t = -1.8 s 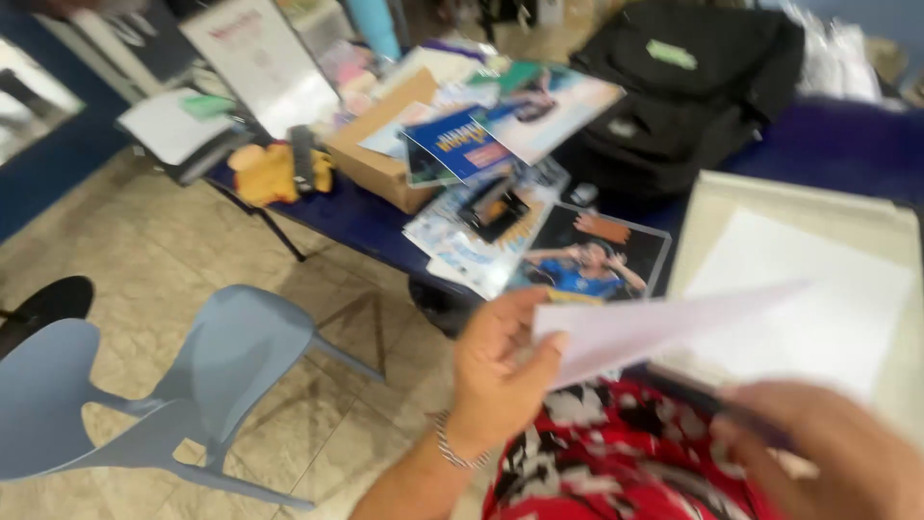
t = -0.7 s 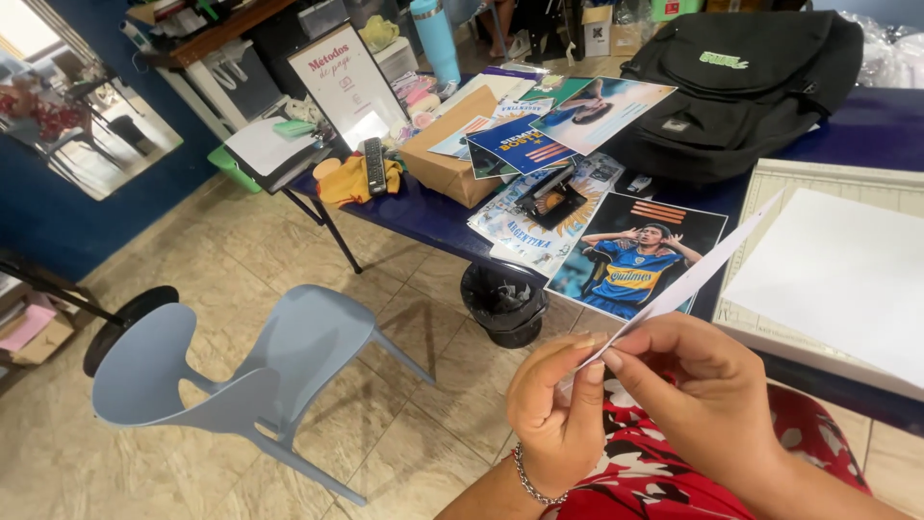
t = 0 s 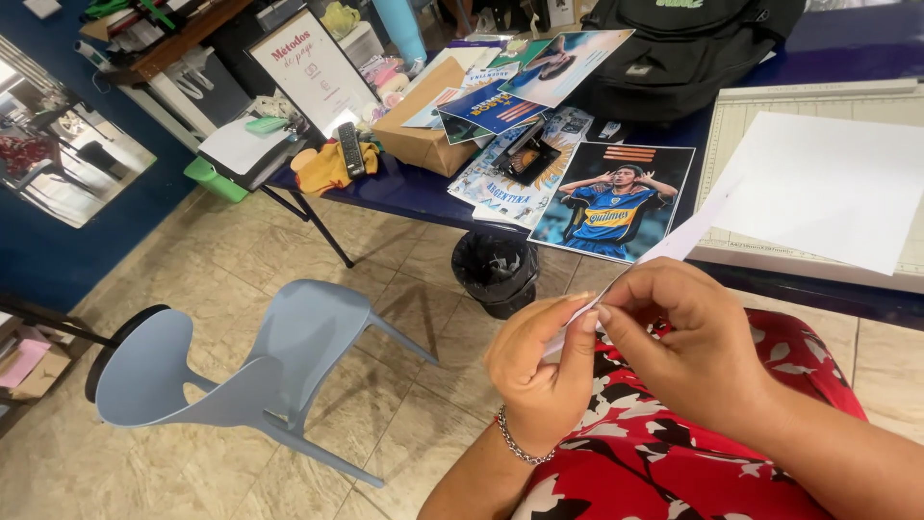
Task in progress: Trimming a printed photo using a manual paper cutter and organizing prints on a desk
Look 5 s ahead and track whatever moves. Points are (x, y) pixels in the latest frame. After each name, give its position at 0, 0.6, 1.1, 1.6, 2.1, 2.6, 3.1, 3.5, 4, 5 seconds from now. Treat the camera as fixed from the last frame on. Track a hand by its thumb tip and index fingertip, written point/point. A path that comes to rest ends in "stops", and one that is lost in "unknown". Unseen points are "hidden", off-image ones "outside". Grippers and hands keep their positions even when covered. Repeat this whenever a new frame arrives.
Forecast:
white hole-punched sheet: (657, 260) (674, 266) (659, 269) (664, 293) (652, 271) (641, 310) (638, 286) (635, 292) (639, 311) (710, 298)
left hand: (589, 312)/(587, 301) (578, 311)/(572, 297) (597, 318)/(594, 308) (586, 310)/(582, 295) (606, 318)/(601, 306) (601, 321)/(596, 282) (601, 312)/(586, 280) (603, 312)/(594, 285) (549, 300)/(539, 282) (639, 325)/(643, 297)
right hand: (601, 309)/(607, 312) (601, 310)/(608, 304) (612, 316)/(613, 318) (614, 312)/(616, 305) (625, 314)/(626, 316) (622, 312)/(623, 314) (619, 308)/(618, 310) (626, 299)/(626, 306) (750, 280)/(722, 269) (668, 294)/(685, 295)

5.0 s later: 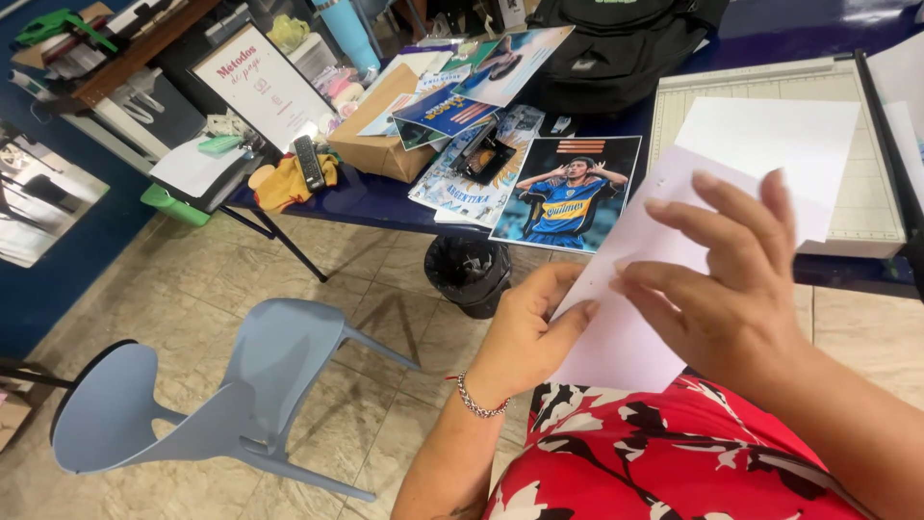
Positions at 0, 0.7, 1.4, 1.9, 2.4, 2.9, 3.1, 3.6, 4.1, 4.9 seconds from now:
white hole-punched sheet: (657, 274) (662, 240) (677, 255) (675, 248) (674, 245) (679, 245) (672, 242) (677, 234) (670, 238) (669, 230)
left hand: (594, 308)/(596, 280) (598, 306)/(600, 289) (600, 303)/(607, 292) (601, 303)/(607, 294) (607, 308)/(614, 297) (607, 305)/(617, 297) (608, 305)/(618, 298) (606, 305)/(617, 286) stops
right hand: (615, 275)/(630, 274) (610, 287)/(618, 284) (624, 288)/(621, 284) (622, 291)/(627, 281) (626, 288)/(630, 279) (635, 290)/(640, 281) (635, 291)/(641, 283) (630, 287)/(636, 278) (624, 286)/(633, 281) (638, 287)/(639, 284)

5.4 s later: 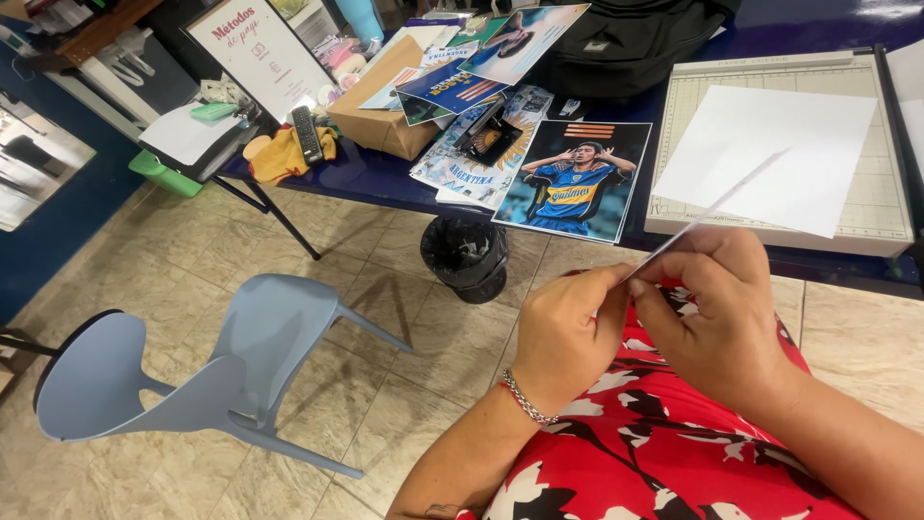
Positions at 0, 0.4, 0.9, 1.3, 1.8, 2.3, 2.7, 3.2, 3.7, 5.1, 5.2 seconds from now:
white hole-punched sheet: (693, 227) (696, 233) (637, 203) (682, 239) (657, 268) (657, 287) (656, 283) (649, 300) (653, 303) (667, 268) (668, 268)
left hand: (617, 284)/(631, 269) (626, 282)/(639, 265) (573, 257)/(575, 245) (585, 270)/(587, 251) (595, 254)/(593, 210) (608, 284)/(634, 240) (626, 283)/(641, 245) (630, 283)/(644, 257) (626, 277)/(646, 265) (637, 274)/(650, 257) (635, 272)/(650, 258)
right hand: (642, 277)/(645, 276) (639, 286)/(644, 283) (768, 235)/(754, 224) (774, 198)/(782, 170) (650, 242)/(665, 238) (642, 240)/(652, 251) (649, 251)/(664, 256) (657, 254)/(658, 260) (660, 261)/(663, 262) stops

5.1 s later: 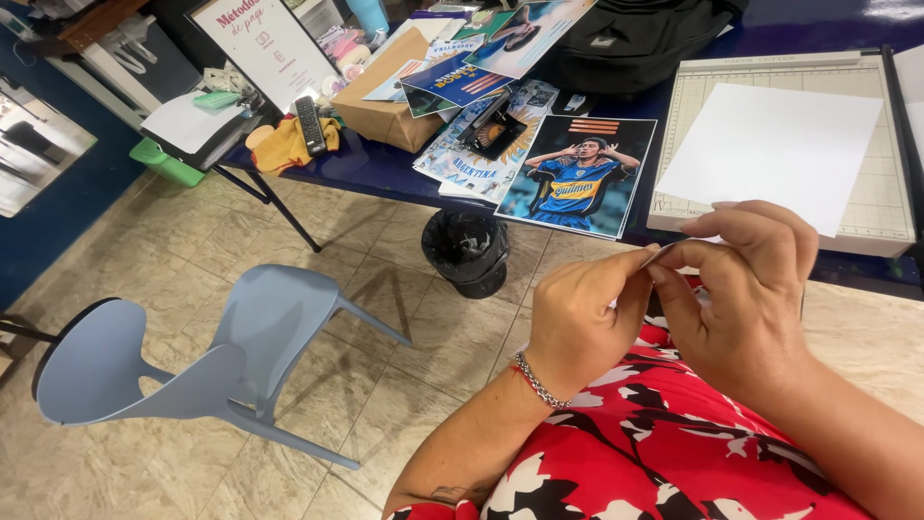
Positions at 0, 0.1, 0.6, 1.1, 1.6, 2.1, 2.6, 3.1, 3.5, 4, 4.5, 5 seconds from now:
white hole-punched sheet: (671, 263) (673, 263) (670, 247) (573, 163) (535, 224) (570, 233) (573, 224) (640, 212) (729, 192) (724, 199) (797, 113) (817, 94)
Maradona photo print with white back: (772, 155) (772, 155) (772, 155) (772, 155) (772, 155) (885, 1) (871, 49) (775, 164) (843, 183) (740, 199) (796, 117) hidden
left hand: (641, 268)/(654, 252) (639, 267)/(655, 253) (623, 261)/(634, 246) (479, 113)/(484, 117) (456, 154)/(463, 142) (470, 166)/(478, 155) (488, 150)/(496, 141) (562, 134)/(560, 138) (669, 109)/(663, 107) (660, 181)/(631, 150) (703, 112)/(704, 80) (710, 109)/(709, 89)
right hand: (663, 255)/(668, 258) (665, 257)/(668, 258) (639, 304)/(644, 302) (792, 265)/(783, 253) (878, 231)/(817, 201) outside outside (874, 243)/(817, 222) (825, 231)/(858, 166) (770, 271)/(813, 169) (878, 139)/(885, 110) (874, 130)/(894, 100)

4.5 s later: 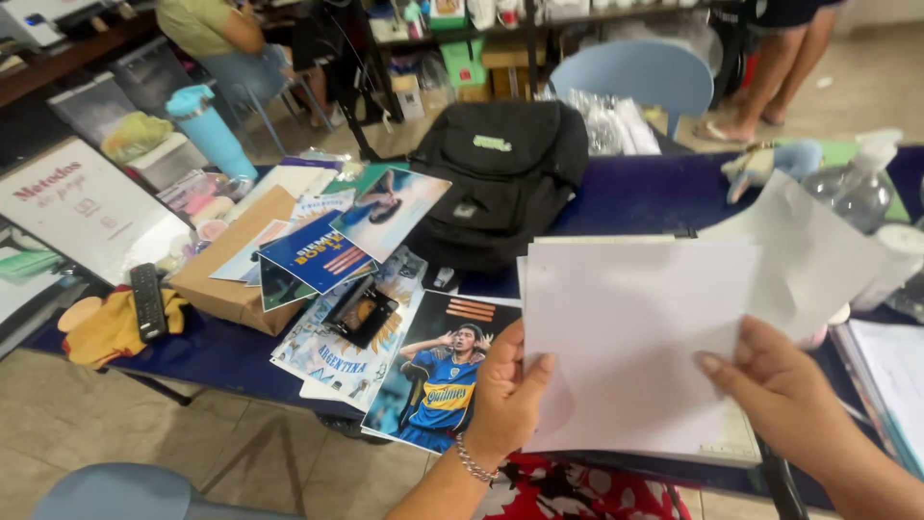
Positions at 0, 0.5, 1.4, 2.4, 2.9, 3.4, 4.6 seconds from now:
white hole-punched sheet: (635, 344) (652, 323) (640, 329) (568, 278) (604, 327) (628, 317) (634, 314)
orange pen with white cap: hidden hidden hidden outside hidden hidden (768, 369)
left hand: (550, 358)/(547, 318) (556, 352)/(555, 319) (560, 356)/(564, 353) (532, 337)/(528, 352) (557, 331)/(550, 331) (565, 332)/(562, 335) (558, 339)/(562, 339)
right hand: (707, 360)/(705, 327) (702, 350)/(710, 319) (692, 354)/(697, 320) (876, 333)/(887, 293) unknown

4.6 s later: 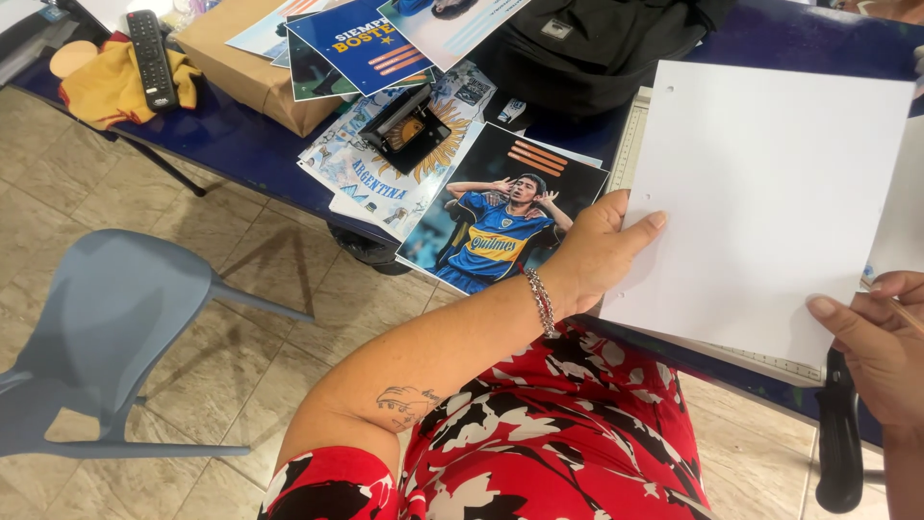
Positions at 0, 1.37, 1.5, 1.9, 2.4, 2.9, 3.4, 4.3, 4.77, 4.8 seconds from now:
white hole-punched sheet: (758, 209) (713, 254) (711, 252) (702, 243) stops
orange pen with white cap: (901, 309) (870, 321) (869, 322) (842, 298) (780, 298) (719, 268) (716, 278) (723, 280) (739, 201) (738, 198)
left hand: (662, 216)/(666, 219) (618, 328)/(618, 318) (616, 318)/(617, 317) (618, 311)/(616, 314) (614, 309)/(615, 314) (614, 299)/(614, 310) (613, 299)/(608, 311) (611, 307)/(614, 311) stops
right hand: (823, 301)/(879, 292) (793, 308)/(843, 295) (790, 306)/(841, 293) (816, 281)/(821, 266) (761, 282)/(754, 243) (639, 290)/(644, 281) (629, 299)/(638, 297) (629, 299)/(639, 297) (644, 225)/(655, 214) (644, 223)/(655, 214)

